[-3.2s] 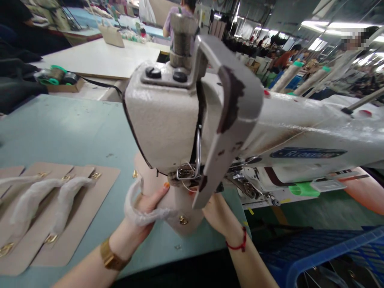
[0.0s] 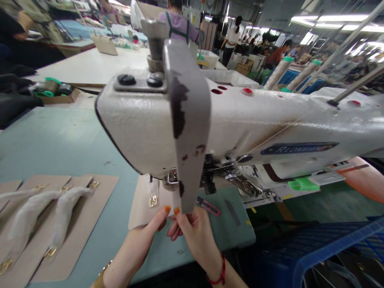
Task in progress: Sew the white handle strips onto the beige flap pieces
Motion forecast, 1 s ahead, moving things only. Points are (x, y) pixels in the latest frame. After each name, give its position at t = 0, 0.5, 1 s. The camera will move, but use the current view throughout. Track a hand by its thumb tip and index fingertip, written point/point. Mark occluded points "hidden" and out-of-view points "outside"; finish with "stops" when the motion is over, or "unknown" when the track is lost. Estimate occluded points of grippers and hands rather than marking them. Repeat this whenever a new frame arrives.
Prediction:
right hand: (175, 207)/(169, 227) (181, 236)/(177, 248) (182, 239)/(179, 249)

